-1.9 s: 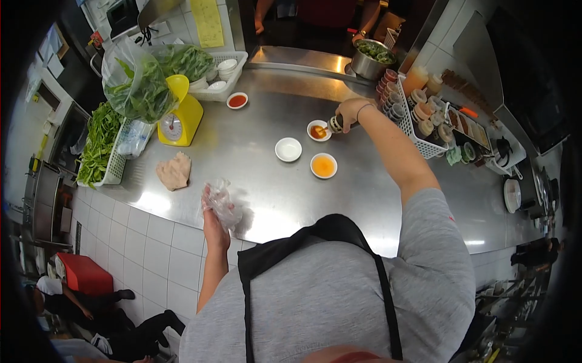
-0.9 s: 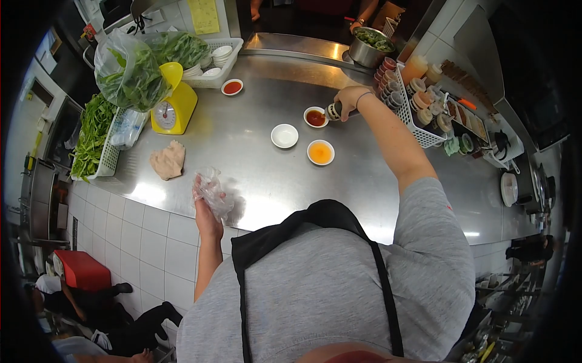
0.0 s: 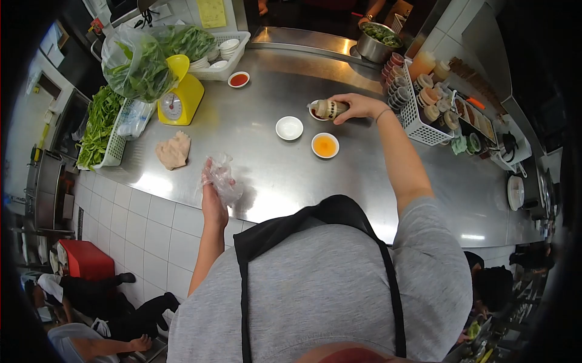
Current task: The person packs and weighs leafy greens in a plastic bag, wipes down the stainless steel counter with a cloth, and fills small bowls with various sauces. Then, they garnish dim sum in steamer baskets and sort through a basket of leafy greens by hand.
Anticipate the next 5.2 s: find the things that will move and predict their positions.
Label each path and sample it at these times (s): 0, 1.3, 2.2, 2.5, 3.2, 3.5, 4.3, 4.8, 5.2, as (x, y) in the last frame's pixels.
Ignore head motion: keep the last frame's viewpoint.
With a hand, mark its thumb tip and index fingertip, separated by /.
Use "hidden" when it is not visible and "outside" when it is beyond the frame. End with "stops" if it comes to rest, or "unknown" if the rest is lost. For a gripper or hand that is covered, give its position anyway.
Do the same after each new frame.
labelled squeeze bottle of dark sauce: (331, 109) (306, 109) (328, 119) (347, 112) (352, 112) (401, 63) (439, 81) hidden hidden
crumpled clear plastic bag: (222, 180) (211, 189) (216, 188) (219, 184) (221, 186) (237, 179) (285, 183) (262, 185) (278, 172)
left hand: (204, 175)/(211, 160) (189, 185)/(196, 171) (195, 184)/(200, 171) (198, 178)/(205, 164) (201, 179)/(207, 166) (218, 171)/(223, 158) (273, 177)/(267, 161) (248, 182)/(240, 169) (268, 166)/(257, 154)
right hand: (338, 124)/(326, 106) (321, 116)/(308, 106) (330, 132)/(320, 115) (344, 124)/(337, 110) (349, 121)/(346, 107) (396, 73)/(396, 55) (435, 89)/(437, 78) (467, 95)/(467, 97) (448, 103)/(448, 102)

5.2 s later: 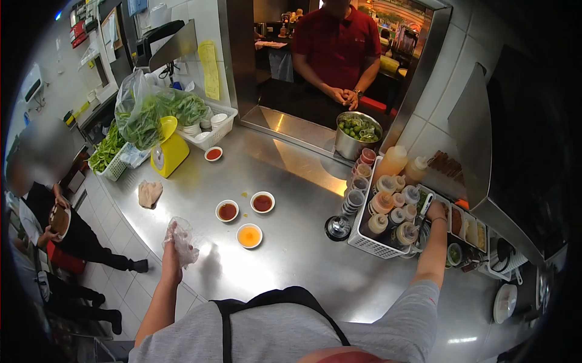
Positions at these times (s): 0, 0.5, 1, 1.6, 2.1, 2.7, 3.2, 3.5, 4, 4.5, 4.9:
small white bowl of dark sauce: (262, 202) (262, 202) (262, 202) (262, 202) (262, 202) (262, 202) (262, 202) (262, 202) (262, 202) (259, 200) (260, 190)
crumpled clear plastic bag: (183, 241) (183, 249) (194, 250) (177, 255) (148, 250) (147, 243) (148, 242) (150, 243) (148, 241) (142, 236) (99, 211)
left hand: (171, 233)/(176, 222) (173, 240)/(177, 229) (181, 239)/(190, 230) (163, 245)/(175, 236) (134, 243)/(144, 233) (132, 235)/(143, 227) (133, 233)/(145, 226) (136, 234)/(146, 226) (134, 233)/(146, 226) (129, 230)/(140, 222) (86, 212)/(92, 202)
right hand: (428, 207)/(429, 207) (427, 201)/(428, 202) (437, 197)/(438, 199) (285, 219)/(288, 219) (249, 231)/(251, 231) (262, 197)/(263, 196) (258, 194)/(260, 193) (224, 202)/(222, 201) (222, 210)/(220, 207) (255, 212)/(266, 186) (256, 205)/(263, 181)

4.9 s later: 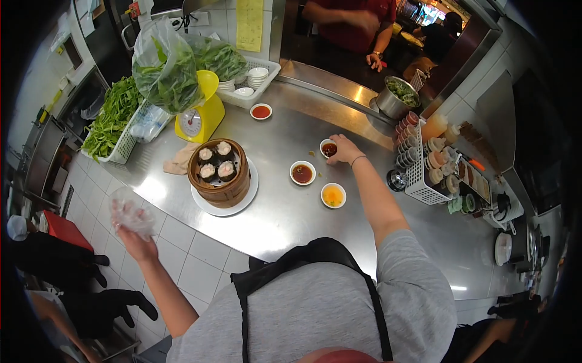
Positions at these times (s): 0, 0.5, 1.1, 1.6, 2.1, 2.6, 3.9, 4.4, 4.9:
small white bowl of dark sauce: (329, 149) (302, 111) (291, 95) (285, 88) stops
small white sauce bowl: (302, 172) (302, 172) (302, 172) (302, 172) (300, 173) (290, 128) (276, 100) stops
small white bowl of orange sauce: (333, 195) (333, 195) (333, 195) (333, 195) (333, 195) (333, 195) (330, 197) (320, 150) (297, 103)
crumpled clear plastic bag: (133, 212) (170, 294) (156, 274) (160, 280) (170, 274) (171, 279) (178, 254) (178, 273) (172, 288)
left hand: (116, 221)/(117, 202) (154, 293)/(160, 286) (143, 274)/(149, 267) (148, 278)/(155, 271) (156, 272)/(165, 266) (156, 276)/(165, 269) (163, 248)/(173, 244) (163, 269)/(172, 264) (157, 287)/(165, 281)
right hand: (329, 164)/(331, 139) (301, 123)/(303, 103) (288, 104)/(293, 88) (281, 103)/(286, 83) (308, 186)/(292, 161) (294, 140)/(289, 119) (334, 213)/(322, 187) (327, 163)/(312, 143) (299, 114)/(290, 98)

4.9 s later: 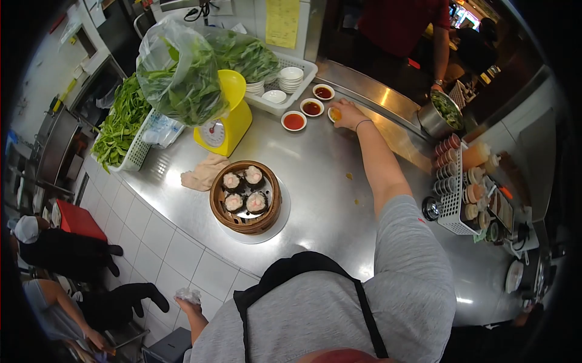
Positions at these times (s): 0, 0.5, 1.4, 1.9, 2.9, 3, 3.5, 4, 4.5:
beige cloth: (201, 172) (201, 172) (148, 156) (425, 257) (316, 219) (314, 235) (369, 256) stops
crumpled clear plastic bag: (188, 297) (192, 287) (201, 309) (205, 283) (204, 299) (203, 296) (210, 286) (204, 288) (66, 166)
white plate: (254, 208) (254, 208) (254, 208) (254, 208) (254, 208) (254, 208) (251, 208) (294, 208) (340, 208)
bamboo steamer of seaweed-wrapped dumplings: (244, 192) (244, 192) (244, 192) (244, 192) (244, 192) (244, 192) (246, 191) (296, 188) (356, 191)
bamboo steamer of white dumplings: (252, 224) (252, 224) (252, 224) (252, 224) (252, 224) (252, 224) (250, 222) (295, 224) (340, 225)
left hand: (173, 296)/(181, 289) (178, 286)/(185, 279) (186, 300)/(194, 292) (189, 279)/(199, 272) (188, 294)/(198, 287) (189, 291)/(200, 284) (192, 281)/(203, 274) (191, 282)/(200, 275) (63, 174)/(64, 166)
right hand: (338, 127)/(329, 107) (281, 114)/(284, 103) (159, 140)/(162, 146) (434, 258)/(440, 253) (328, 227)/(323, 216) (323, 248)/(316, 240) (288, 211)/(291, 195) (330, 212)/(331, 201) (372, 219)/(373, 210)

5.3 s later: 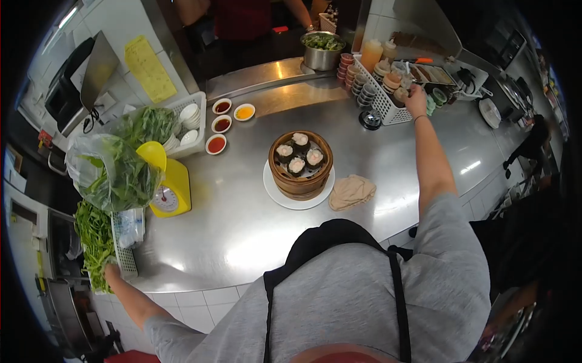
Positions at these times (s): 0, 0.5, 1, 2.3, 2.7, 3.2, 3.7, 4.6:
beige cloth: (351, 191) (351, 191) (351, 191) (351, 191) (351, 191) (351, 191) (351, 191) (350, 164)
bamboo steamer of seaweed-wrapped dumplings: (300, 157) (300, 157) (300, 157) (289, 144) (246, 113) (241, 133) (249, 162) (226, 213)
squeeze bottle of brown liquid: (406, 92) (405, 86) (353, 94) (379, 117) (327, 142) (315, 143) (402, 81) hidden
left hand: (116, 261)/(119, 266) (117, 266)/(119, 266) (115, 257)/(113, 256) (270, 150)/(264, 154) (223, 122)/(222, 126) (217, 142)/(217, 148) (230, 171)/(229, 169) (249, 175)/(229, 162)
right hand: (403, 93)/(412, 86) (395, 91)/(409, 81) (352, 113)/(341, 88) (384, 136)/(371, 116) (345, 151)/(327, 136) (334, 151)/(313, 136) (391, 81)/(402, 67) (351, 145)/(351, 141)

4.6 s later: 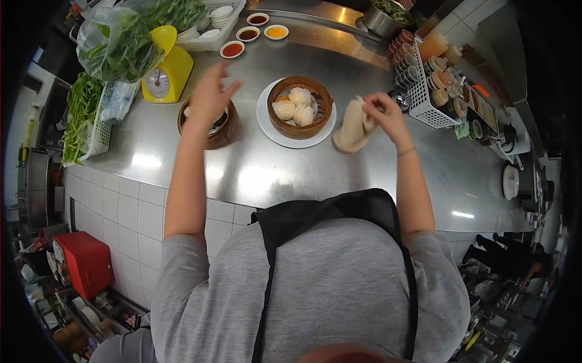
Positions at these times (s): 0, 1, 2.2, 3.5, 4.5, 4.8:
beige cloth: (355, 126) (327, 90) (333, 102) (337, 116) (351, 135) (354, 149)
left hand: (241, 83)/(228, 64) (284, 80)/(283, 63) (283, 81)/(283, 65) (284, 81)/(279, 77) (271, 79)/(261, 79) (167, 109)/(159, 110)
right hand: (364, 107)/(367, 104) (309, 83)/(301, 82) (311, 83)/(310, 79) (322, 98)/(323, 96) (345, 124)/(342, 130) (352, 164)/(347, 167)

